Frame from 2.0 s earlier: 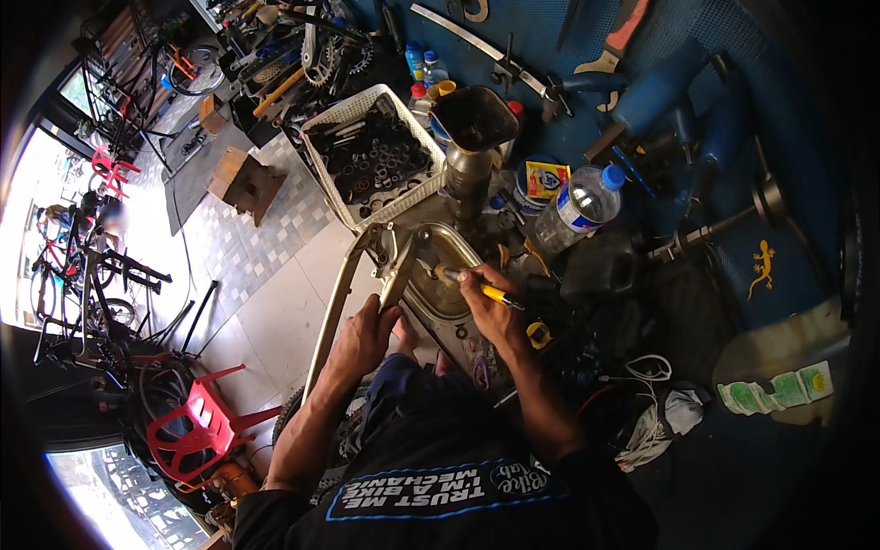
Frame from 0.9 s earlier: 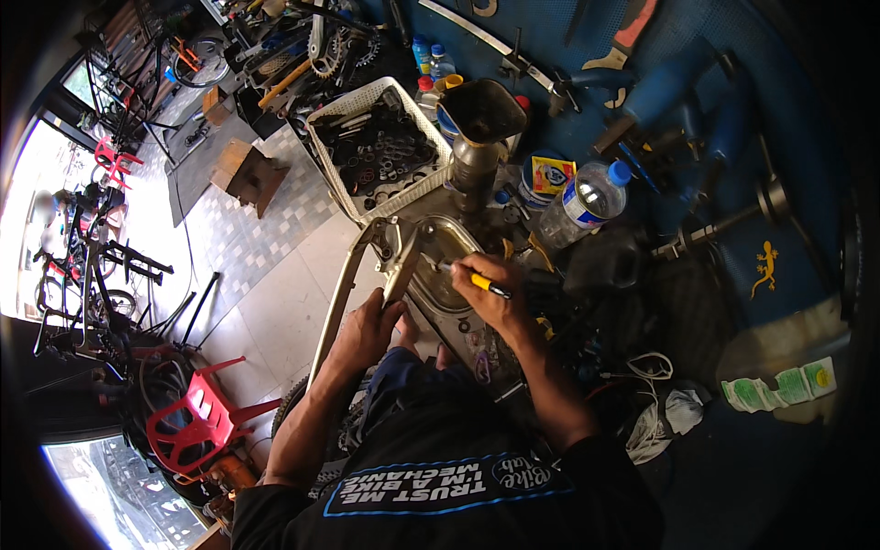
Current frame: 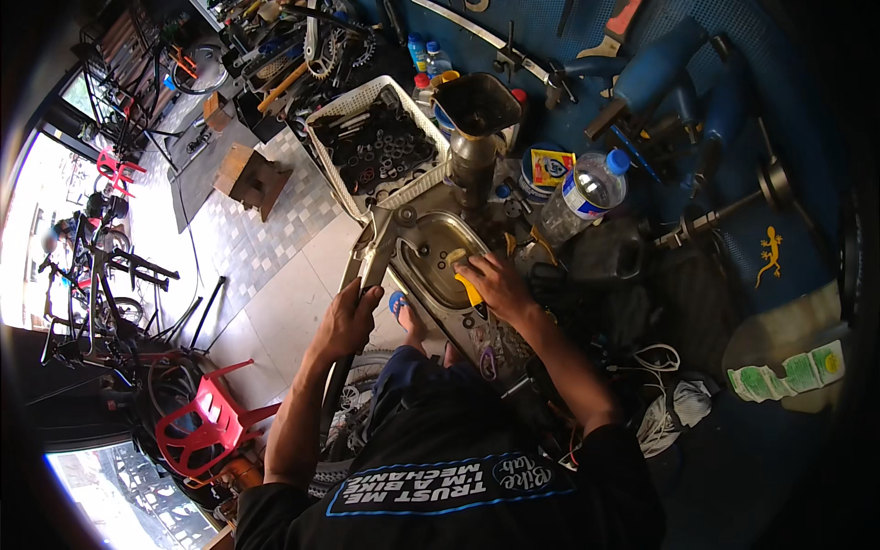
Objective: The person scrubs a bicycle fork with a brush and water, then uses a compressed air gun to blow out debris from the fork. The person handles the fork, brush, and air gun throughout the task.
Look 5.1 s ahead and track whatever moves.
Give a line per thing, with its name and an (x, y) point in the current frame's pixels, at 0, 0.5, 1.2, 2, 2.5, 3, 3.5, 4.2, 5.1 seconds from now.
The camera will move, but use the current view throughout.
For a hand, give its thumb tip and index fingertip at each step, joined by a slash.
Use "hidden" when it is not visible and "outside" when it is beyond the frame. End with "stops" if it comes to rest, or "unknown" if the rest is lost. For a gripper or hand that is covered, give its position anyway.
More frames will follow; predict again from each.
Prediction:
silver bicycle rear fork: (369, 269) (393, 269) (417, 273) (416, 271) (388, 271) (385, 279) (372, 263) (390, 269) (389, 265)
left hand: (377, 288)/(369, 307) (397, 294)/(389, 296) (423, 295)/(412, 292) (418, 303)/(406, 300) (389, 304)/(377, 296) (373, 310)/(361, 307) (366, 298)/(353, 290) (381, 304)/(366, 299) (379, 295)/(364, 289)
right hand: (471, 279)/(458, 266) (466, 264)/(444, 252) (478, 293)/(463, 257) (459, 259)/(456, 255) (442, 237)/(433, 230) (447, 260)/(442, 257) (434, 238)/(428, 232) (455, 256)/(445, 242) (451, 251)/(439, 243)

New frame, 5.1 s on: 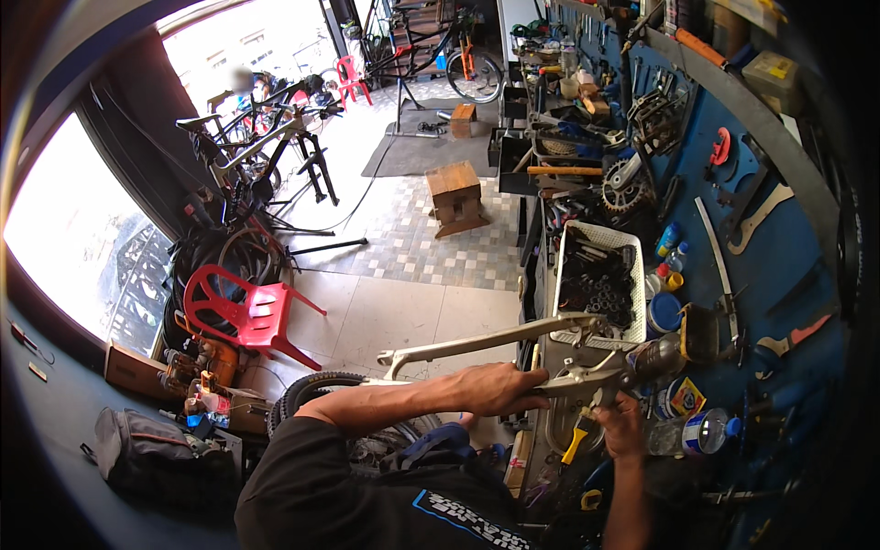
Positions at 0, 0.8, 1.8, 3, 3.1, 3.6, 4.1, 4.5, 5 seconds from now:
silver bicycle rear fork: (558, 388) (568, 380) (568, 380) (556, 400) (547, 413) (559, 396) (553, 407) (560, 389) (558, 384)
left hand: (545, 405)/(532, 390) (559, 402)/(546, 390) (556, 405)/(540, 392) (541, 420)/(531, 406) (532, 424)/(519, 409) (544, 420)/(532, 403) (537, 424)/(527, 410) (548, 414)/(537, 397) (546, 409)/(533, 394)
right hand: (597, 411)/(594, 399) (611, 393)/(613, 384) (618, 395)/(614, 386) (600, 424)/(600, 402) (585, 443)/(582, 429) (612, 417)/(610, 403) (600, 440)/(601, 417) (618, 406)/(620, 388) (614, 397)/(610, 393)

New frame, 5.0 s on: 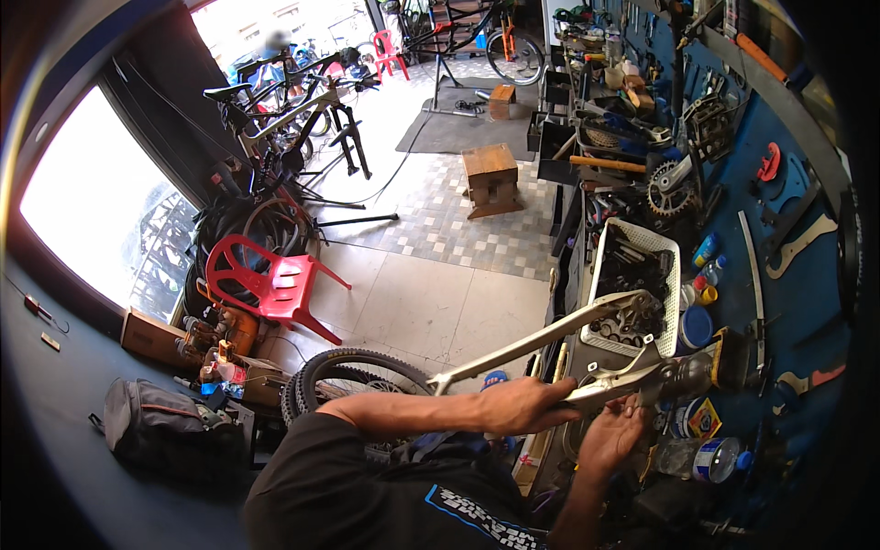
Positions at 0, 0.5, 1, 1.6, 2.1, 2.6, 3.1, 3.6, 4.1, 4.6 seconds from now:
silver bicycle rear fork: (586, 393) (570, 403) (586, 382) (598, 389) (594, 386) (575, 378) (559, 393) (564, 378) (560, 380) (566, 386)
yellow-handled brush: (591, 454) (591, 454) (591, 454) (591, 454) (591, 454) (591, 454) (591, 454) (591, 454) (594, 443) (613, 442)
left hand: (571, 419)/(560, 402) (548, 417)/(539, 395) (570, 406)/(558, 389) (587, 419)/(577, 399) (579, 419)/(567, 397) (555, 405)/(541, 388) (535, 414)/(526, 392) (540, 406)/(523, 396) (540, 406)/(524, 397) (550, 411)/(536, 400)
right hand: (638, 413)/(635, 408) (600, 442)/(604, 429) (633, 412)/(634, 394) (661, 410)/(657, 395) (647, 404)/(653, 390) (620, 402)/(617, 393) (585, 430)/(587, 419) (595, 436)/(607, 424) (588, 449)/(583, 442) (602, 438)/(615, 429)

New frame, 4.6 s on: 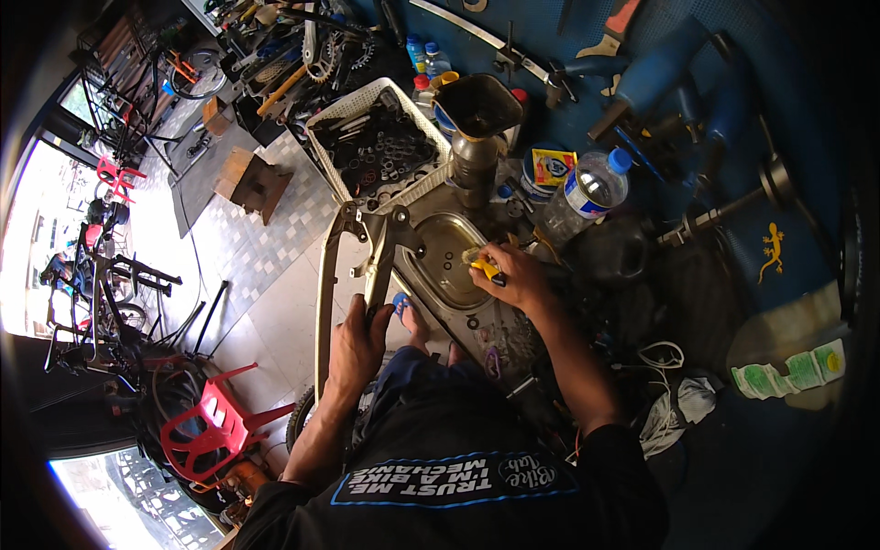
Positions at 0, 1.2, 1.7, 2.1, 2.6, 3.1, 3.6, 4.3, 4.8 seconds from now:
silver bicycle rear fork: (377, 279) (390, 276) (387, 277) (393, 277) (390, 277) (319, 281) (324, 288) (293, 291) (295, 291)
yellow-handled brush: (485, 268) (479, 280) (478, 273) (478, 279) (476, 275) (489, 286) (481, 286) (483, 276) (483, 278)
left hand: (386, 310)/(370, 313) (400, 312)/(379, 314) (397, 312)/(377, 314) (401, 312)/(381, 313) (398, 313)/(379, 312) (322, 304)/(332, 319) (330, 312)/(341, 322) (323, 313)/(314, 329) (322, 312)/(313, 330)
right hand: (479, 273)/(482, 255) (469, 271)/(467, 264) (469, 271)/(468, 266) (473, 271)/(472, 264) (470, 273)/(470, 265) (480, 284)/(482, 274) (474, 286)/(477, 274) (481, 284)/(480, 260) (497, 286)/(485, 263)

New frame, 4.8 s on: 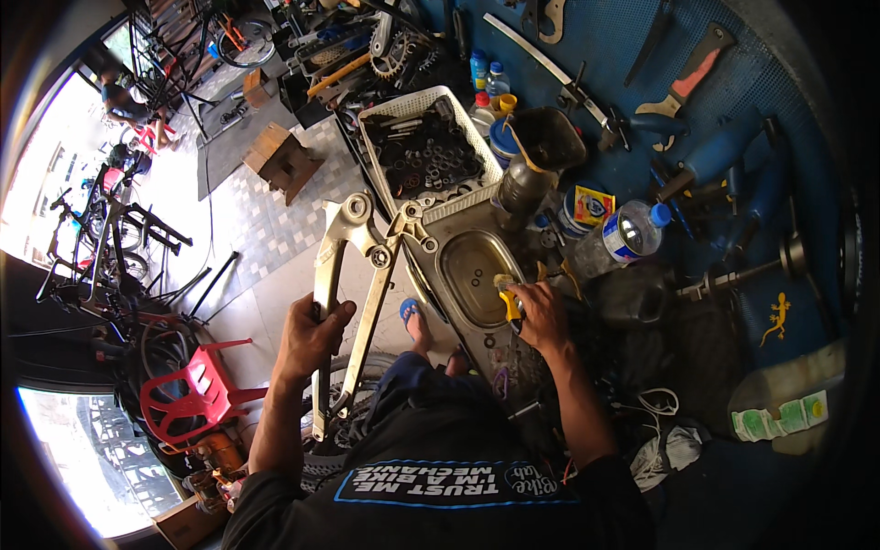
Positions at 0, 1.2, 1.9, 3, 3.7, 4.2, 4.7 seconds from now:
silver bicycle rear fork: (327, 279) (445, 264) (458, 246) (459, 237) (462, 231) stops
yellow-handled brush: (509, 300) (488, 299) (482, 297) (501, 293) (499, 301) (499, 296) (500, 281)
left hand: (352, 306)/(337, 321) (457, 276)/(436, 279) (473, 262)/(445, 263) (474, 244)/(439, 266) (479, 239)/(442, 263) (477, 239)/(438, 265) (477, 241)/(438, 270)
right hand: (518, 310)/(512, 286) (483, 296)/(484, 284) (480, 287)/(488, 289) (489, 280)/(497, 280) (484, 292)/(491, 289) (484, 286)/(492, 284) (484, 272)/(496, 278)

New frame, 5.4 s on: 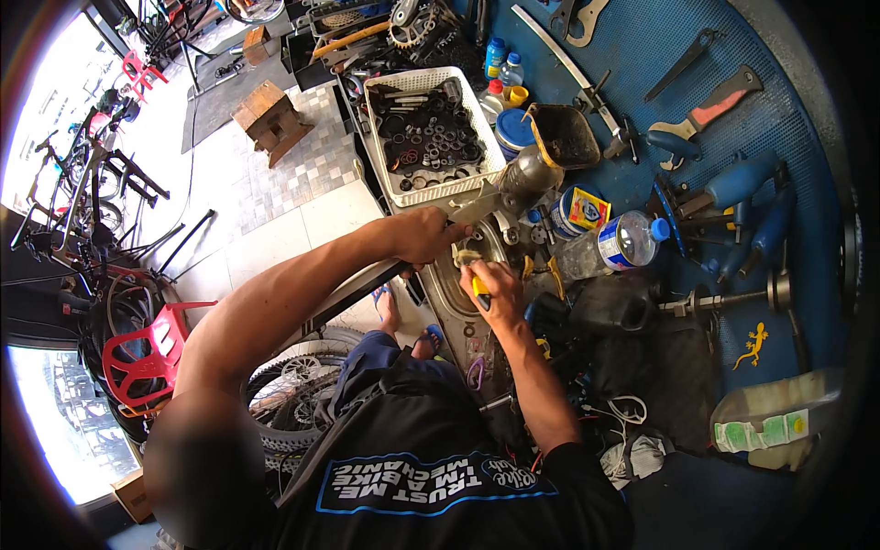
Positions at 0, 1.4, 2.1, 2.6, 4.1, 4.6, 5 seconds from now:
silver bicycle rear fork: (461, 216) (386, 275) (358, 217) (377, 216) (374, 245) stops
yellow-handled brush: (476, 282) (531, 289) (516, 285) (505, 278) (484, 281) (466, 274) (486, 272)
left hand: (474, 229)/(432, 248) (397, 317)/(400, 300) (389, 269)/(391, 259) (399, 266)/(401, 257) (374, 260)/(373, 253) (381, 253)/(381, 242) (380, 247)/(385, 238)
right hand: (469, 269)/(478, 270) (516, 277)/(520, 281) (505, 277)/(511, 280) (477, 266)/(483, 266) (472, 269)/(481, 269) (458, 265)/(463, 266) (464, 264)/(472, 264)

